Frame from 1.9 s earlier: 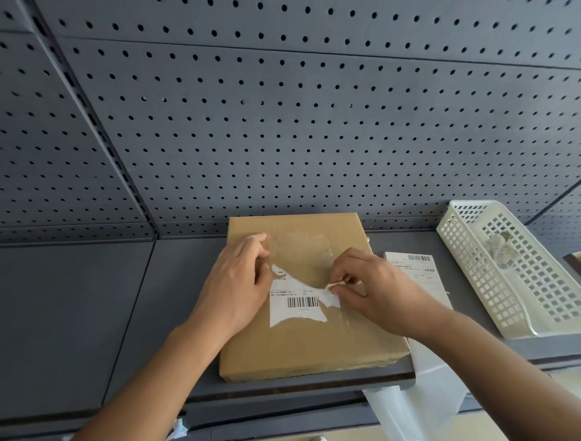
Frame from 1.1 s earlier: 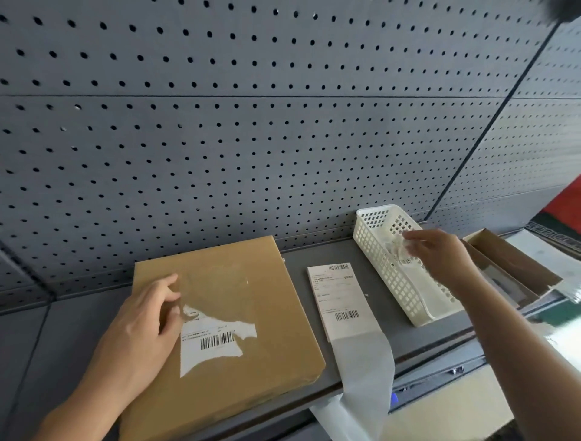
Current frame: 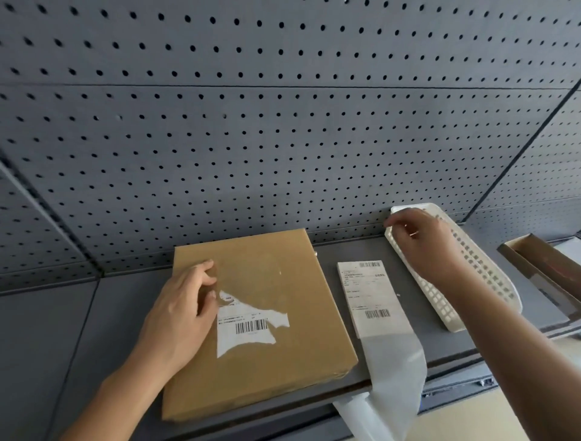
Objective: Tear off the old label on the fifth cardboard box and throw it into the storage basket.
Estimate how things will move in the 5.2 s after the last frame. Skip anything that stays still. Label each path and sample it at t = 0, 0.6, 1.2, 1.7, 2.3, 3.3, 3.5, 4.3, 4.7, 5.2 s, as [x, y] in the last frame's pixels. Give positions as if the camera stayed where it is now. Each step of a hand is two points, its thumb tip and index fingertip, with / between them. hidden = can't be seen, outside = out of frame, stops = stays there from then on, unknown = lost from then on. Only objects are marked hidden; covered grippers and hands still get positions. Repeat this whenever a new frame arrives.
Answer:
left hand: [212, 294]/[216, 281] [208, 290]/[208, 263] [205, 292]/[207, 277] [204, 292]/[207, 274] [204, 292]/[208, 275] [204, 292]/[207, 284] [204, 292]/[207, 285] [204, 292]/[207, 271] [205, 289]/[208, 264] [204, 291]/[207, 281]
right hand: [399, 228]/[388, 226] [232, 283]/[218, 290] [231, 286]/[220, 295] [230, 285]/[217, 292] [230, 285]/[218, 292] [229, 285]/[219, 292] [230, 285]/[221, 293] [226, 294]/[216, 295] [210, 292]/[220, 292] [225, 296]/[217, 294]

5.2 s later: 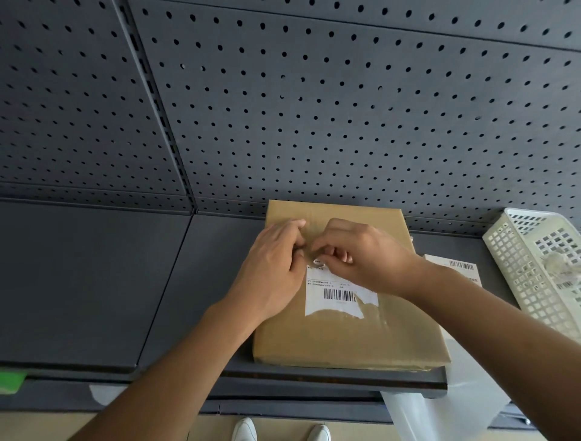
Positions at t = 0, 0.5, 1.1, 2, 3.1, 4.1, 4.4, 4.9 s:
small printed label corner scrap: [318, 262] [354, 268] [442, 242] [552, 279] hidden hidden hidden hidden
left hand: [300, 249]/[303, 240] [297, 249]/[302, 247] [299, 252]/[305, 240] [295, 251]/[309, 243] [299, 245]/[308, 225] [295, 248]/[303, 234] [295, 247]/[304, 232] [294, 247]/[304, 241]
right hand: [321, 258]/[313, 255] [361, 262]/[358, 264] [429, 243]/[445, 246] [571, 282]/[563, 287] [365, 264]/[349, 266] [324, 261]/[314, 268] [324, 263]/[312, 266] [317, 265]/[318, 269]

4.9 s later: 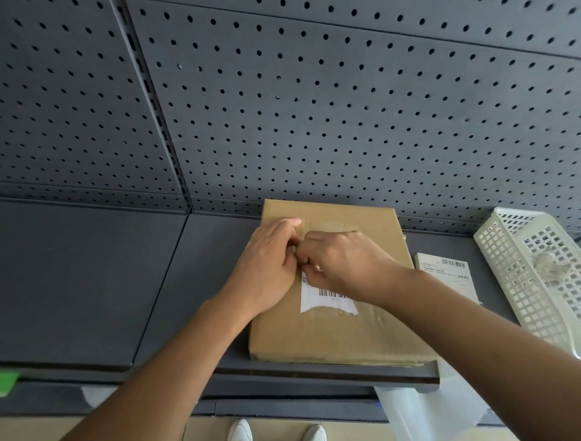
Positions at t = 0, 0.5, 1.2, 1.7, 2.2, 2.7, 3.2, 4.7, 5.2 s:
torn old barcode label: [328, 295] [327, 293] [325, 294] [331, 298] [354, 292] [358, 303] [414, 226] hidden [544, 273]
left hand: [289, 245]/[299, 240] [289, 245]/[298, 243] [287, 245]/[299, 230] [289, 245]/[299, 241] [288, 248]/[307, 237] [301, 252]/[334, 238] [298, 250]/[330, 238] [301, 253]/[326, 245] [299, 255]/[330, 244]
right hand: [312, 263]/[313, 267] [310, 272]/[304, 266] [316, 280]/[313, 274] [339, 286]/[333, 287] [368, 270]/[360, 272] [364, 287]/[364, 287] [426, 227]/[414, 204] [543, 275]/[533, 283] [566, 272]/[553, 273]

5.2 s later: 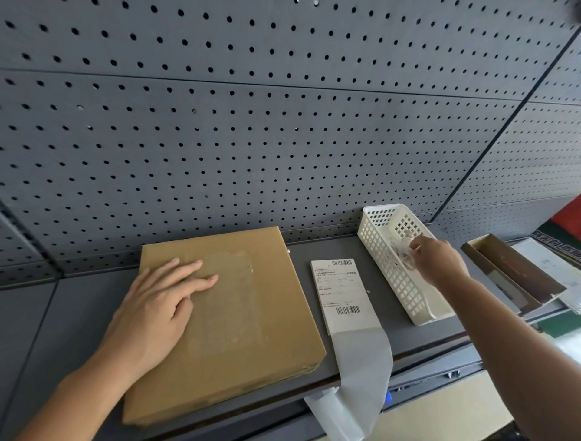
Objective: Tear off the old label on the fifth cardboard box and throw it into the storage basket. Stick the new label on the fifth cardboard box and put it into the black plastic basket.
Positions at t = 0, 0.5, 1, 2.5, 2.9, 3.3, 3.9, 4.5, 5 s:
new white shipping label: [343, 294] [343, 294] [343, 294] [363, 264] [358, 274] [357, 283] [356, 284] [359, 266] [372, 279]
translucent label backing strip: [364, 370] [364, 370] [364, 370] [391, 330] [386, 346] [378, 344] [384, 349] [371, 339] [378, 344]
left hand: [184, 296]/[213, 276] [183, 294]/[213, 275] [200, 295]/[224, 275] [375, 284]/[380, 283] [375, 279]/[381, 282] [372, 279]/[385, 281] [375, 283]/[380, 291] [376, 262]/[377, 269] [376, 284]/[373, 291]
right hand: [420, 248]/[414, 251] [423, 248]/[413, 241] [390, 281]/[380, 278] [408, 284]/[406, 266] [380, 284]/[369, 274] [381, 283]/[374, 277] [381, 272]/[374, 273] [388, 268]/[379, 266] [402, 251]/[400, 253]

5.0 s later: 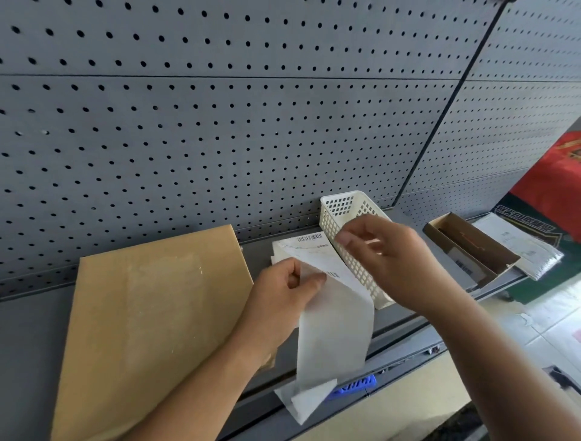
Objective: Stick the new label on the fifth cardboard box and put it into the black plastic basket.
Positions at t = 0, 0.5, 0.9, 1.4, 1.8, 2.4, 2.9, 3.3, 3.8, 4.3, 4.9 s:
new white shipping label: [327, 268] [330, 258] [326, 251] [331, 243] [340, 219] [338, 215] [343, 185] [280, 234] [241, 244] [192, 252] [153, 288]
translucent label backing strip: [333, 332] [330, 331] [330, 330] [320, 327] [323, 334] [329, 330] [319, 340] [312, 367] stops
left hand: [322, 273]/[320, 280] [326, 271]/[315, 281] [330, 265]/[328, 258] [326, 258]/[324, 257] [330, 293]/[331, 284] [317, 258]/[324, 267] [310, 260]/[287, 249] [240, 225]/[259, 241] [201, 243]/[211, 245] [148, 250]/[160, 255] [106, 289]/[113, 295]
right hand: [340, 237]/[340, 240] [340, 249]/[342, 256] [340, 239]/[340, 244] [349, 250]/[343, 243] [364, 202]/[365, 212] [370, 198]/[361, 200] [374, 195]/[364, 186] [314, 235]/[310, 227] [273, 258]/[266, 235] [269, 247]/[252, 225] [194, 265]/[198, 281]

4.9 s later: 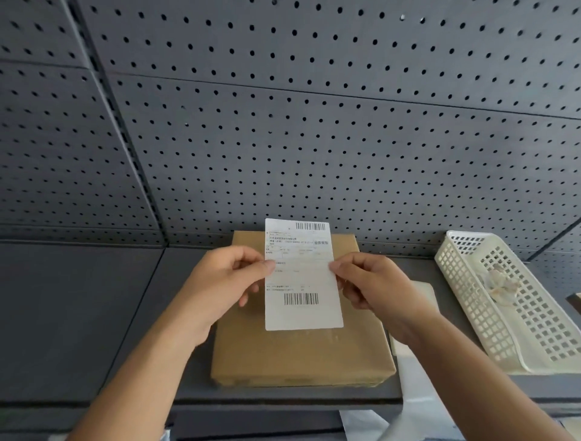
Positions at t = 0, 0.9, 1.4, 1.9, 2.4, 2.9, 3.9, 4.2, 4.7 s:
new white shipping label: [301, 275] [303, 291] stops
left hand: [270, 264]/[273, 270] [276, 277]/[269, 285] [276, 276]/[266, 283] [290, 270]/[290, 238] [287, 274]/[283, 243] [296, 298]/[295, 258] [293, 344]/[292, 317] [281, 346]/[276, 312] [253, 323]/[216, 276]
right hand: [334, 265]/[333, 280] [329, 279]/[336, 291] [329, 283]/[335, 291] [319, 272]/[318, 263] [307, 282]/[310, 250] [307, 297]/[305, 263] [301, 355]/[297, 315] [316, 359]/[319, 317] [355, 332]/[382, 283]

